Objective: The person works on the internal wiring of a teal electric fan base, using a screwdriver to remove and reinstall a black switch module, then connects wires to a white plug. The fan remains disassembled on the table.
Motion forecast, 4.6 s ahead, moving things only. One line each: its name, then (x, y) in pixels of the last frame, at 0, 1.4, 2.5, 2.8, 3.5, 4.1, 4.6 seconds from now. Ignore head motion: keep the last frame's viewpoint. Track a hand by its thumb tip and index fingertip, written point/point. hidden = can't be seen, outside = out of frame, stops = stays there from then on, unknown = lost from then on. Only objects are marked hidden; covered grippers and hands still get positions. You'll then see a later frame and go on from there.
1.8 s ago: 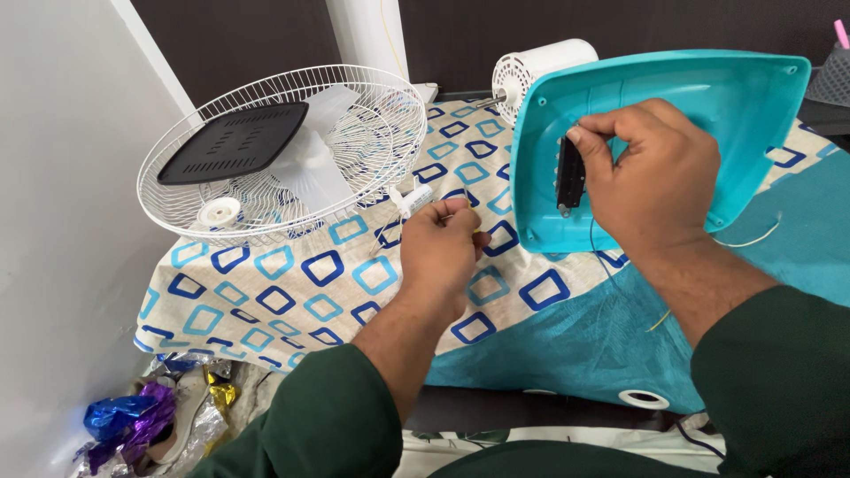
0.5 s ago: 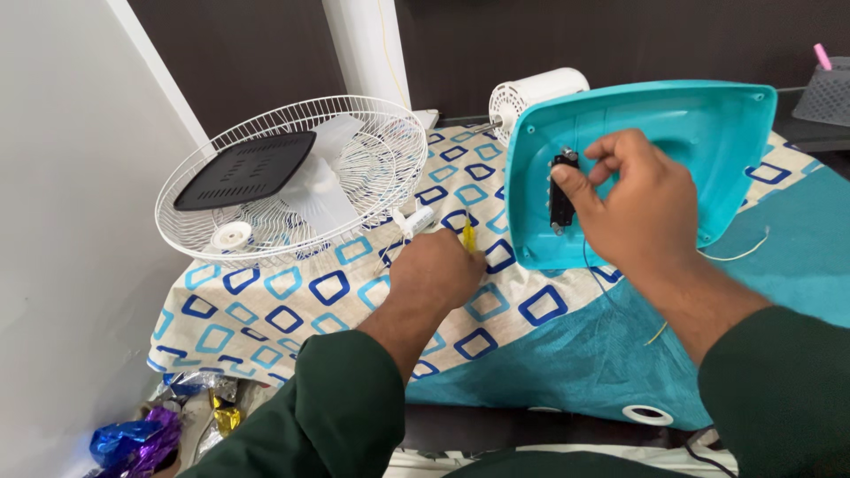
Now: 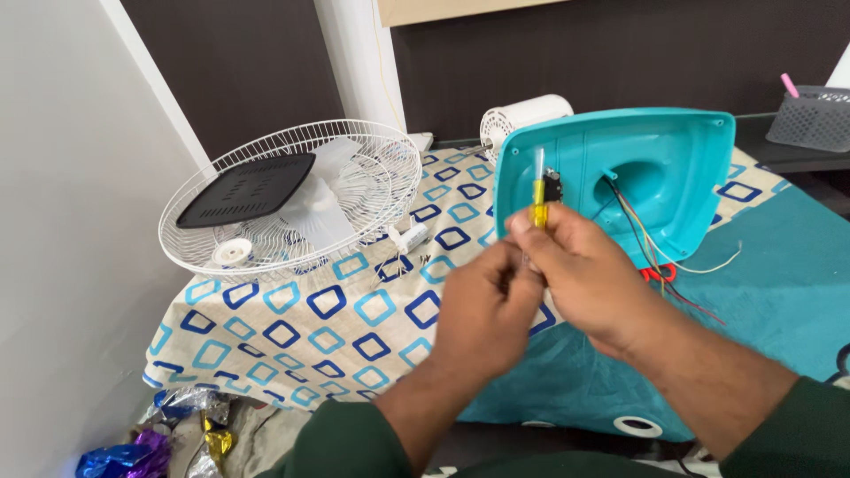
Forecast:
yellow-handled screwdriver: (539, 215) (593, 211) (580, 225) (579, 226) (564, 214) stops
left hand: (529, 270)/(528, 282) (546, 186)/(512, 180) (538, 180)/(506, 175) (537, 183)/(503, 176) (536, 182)/(504, 179) (536, 190)/(501, 175) (532, 193)/(500, 182)
right hand: (517, 218)/(504, 235) (582, 217)/(576, 198) (572, 198)/(573, 219) (574, 196)/(565, 219) (575, 196)/(542, 220) (575, 180)/(555, 217) (578, 184)/(554, 213)

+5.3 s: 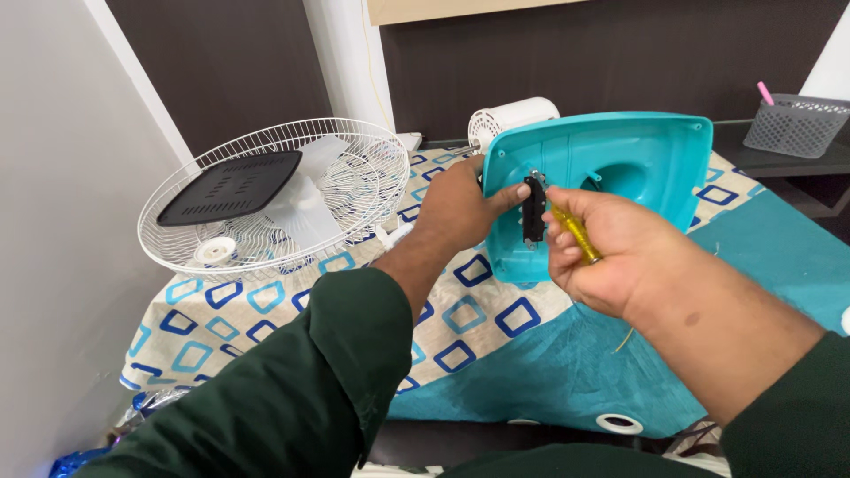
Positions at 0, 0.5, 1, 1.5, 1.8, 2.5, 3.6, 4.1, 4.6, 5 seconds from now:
yellow-handled screwdriver: (568, 224) (564, 216) (556, 207) (553, 203) (557, 213) (546, 208) (553, 288) (542, 302) (523, 300) (450, 229)
left hand: (529, 194)/(496, 180) (531, 194)/(501, 181) (529, 198)/(497, 179) (529, 200)/(498, 183) (528, 201)/(499, 182) (525, 200)/(494, 181) (465, 252)/(518, 278) (456, 243)/(522, 269) (494, 259)/(518, 270) (508, 248)/(456, 212)
right hand: (556, 190)/(551, 214) (550, 182)/(550, 208) (561, 195)/(536, 203) (562, 197)/(537, 202) (559, 187)/(537, 210) (556, 194)/(530, 207) (524, 307)/(527, 306) (517, 316)/(518, 303) (520, 326)/(536, 333) (550, 267)/(550, 262)

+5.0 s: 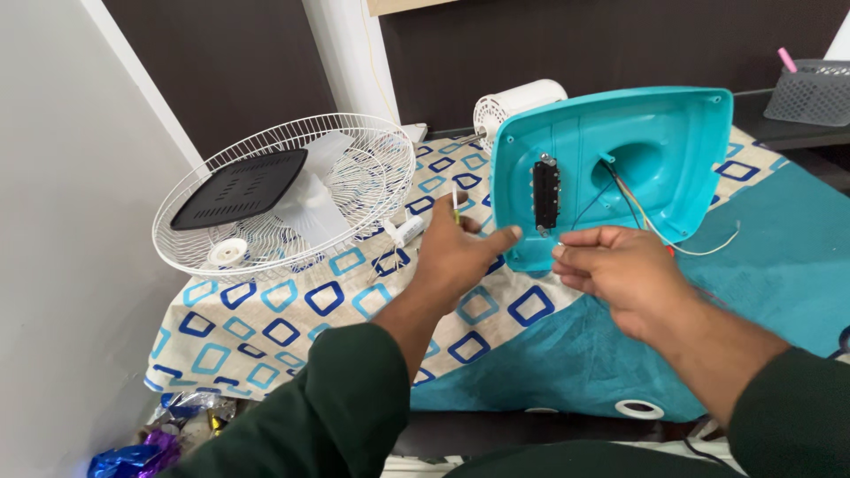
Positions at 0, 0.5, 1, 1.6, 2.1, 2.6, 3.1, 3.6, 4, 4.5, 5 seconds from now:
yellow-handled screwdriver: (457, 215) (491, 226) (494, 228) (495, 230) (468, 238) (505, 294) (582, 274) (558, 259) (572, 285) (575, 286) (564, 279)
small metal screw: (559, 244) (542, 231) (545, 230) (545, 231) (536, 233) stops
left hand: (517, 232)/(463, 198) (539, 236)/(521, 237) (543, 236)/(526, 238) (540, 241)/(527, 234) (498, 223)/(481, 224) (458, 246)/(487, 255) (530, 241)/(447, 194) (539, 246)/(525, 223) (541, 243)/(521, 218) (536, 247)/(516, 230) (537, 241)/(518, 220)
right hand: (561, 249)/(561, 244) (550, 238)/(549, 234) (552, 238)/(553, 236) (549, 238)/(550, 238) (552, 253)/(556, 264) (532, 278)/(529, 298) (582, 290)/(570, 291) (557, 260)/(557, 278) (562, 259)/(549, 278) (565, 259)/(557, 277) (565, 257)/(548, 273)

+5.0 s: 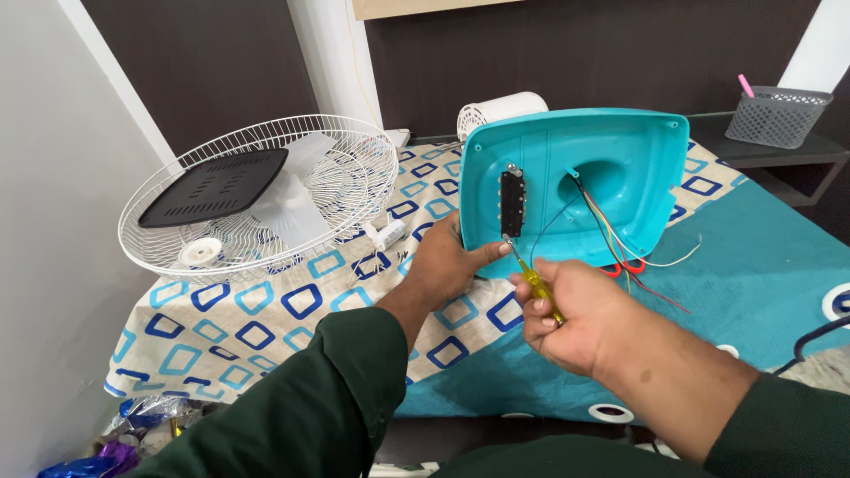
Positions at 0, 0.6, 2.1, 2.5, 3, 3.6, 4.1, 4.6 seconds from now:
yellow-handled screwdriver: (538, 287) (540, 289) (536, 286) (536, 288) (535, 281) (531, 277) (544, 293) (532, 304)
left hand: (513, 248)/(495, 227) (508, 249)/(494, 230) (510, 246)/(499, 221) (510, 245)/(499, 223) (507, 246)/(495, 223) (509, 246)/(498, 225) (509, 246)/(499, 227) (495, 252)/(447, 191)
right hand: (540, 265)/(523, 280) (523, 261)/(529, 275) (537, 269)/(515, 280) (538, 266)/(520, 285) (539, 266)/(516, 283) (541, 259)/(513, 281) (531, 259)/(518, 279) (517, 250)/(516, 296)

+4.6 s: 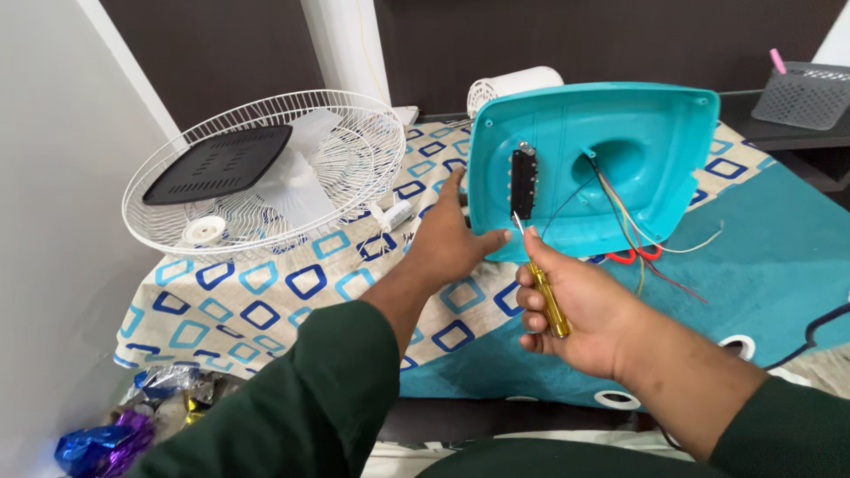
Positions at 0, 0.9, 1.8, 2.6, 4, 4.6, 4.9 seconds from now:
yellow-handled screwdriver: (545, 289) (409, 212) hidden hidden (438, 230) stops
white cylindrical capacitor with leads: (397, 214) (397, 214) (390, 214) (474, 266) (521, 295) (516, 307) (518, 319)
left hand: (507, 236)/(458, 171) (348, 258)/(360, 251) (368, 201)/(368, 196) (427, 171)/(437, 182) (518, 231)/(532, 233) (526, 247)/(527, 229) (522, 248)/(535, 254)
right hand: (530, 234)/(528, 281) (428, 250)/(408, 231) (391, 229)/(382, 206) (467, 196)/(468, 193) (535, 230)/(553, 199) (537, 230)/(553, 202) (544, 234)/(539, 204)

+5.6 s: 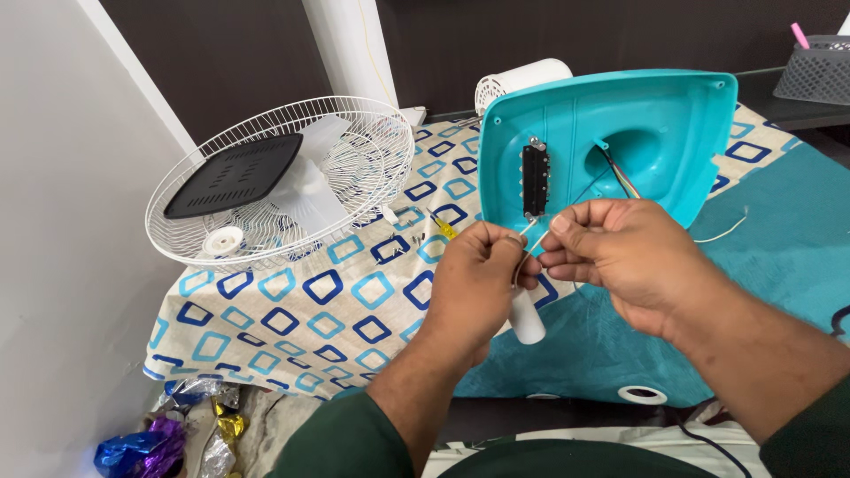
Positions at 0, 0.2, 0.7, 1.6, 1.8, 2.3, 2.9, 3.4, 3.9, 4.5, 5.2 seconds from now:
white cylindrical capacitor with leads: (526, 317) (527, 317) (512, 329) (531, 314) (519, 320) (519, 328) (523, 324) hidden hidden hidden (497, 286)
thin dark blue wire: (580, 195) (581, 195) (583, 193) (582, 195) (593, 184) (583, 193) (586, 190) (582, 190) (595, 179) (573, 207) (573, 262)
left hand: (518, 238)/(526, 249) (521, 241)/(528, 257) (531, 237)/(535, 261) (539, 241)/(547, 254) (536, 244)/(540, 263) (538, 248)/(546, 266) (536, 248)/(532, 264) (537, 244)/(535, 251) (528, 247)/(534, 253) (543, 256)/(542, 254) (546, 221)/(536, 224)
right hand: (557, 222)/(552, 238) (556, 221)/(547, 236) (549, 223)/(540, 238) (556, 222)/(546, 238) (555, 246)/(546, 214) (556, 251)/(542, 229) (549, 254)/(540, 238) (556, 247)/(558, 248) (563, 224)/(551, 231) (557, 239)/(561, 251) (560, 227)/(566, 221)

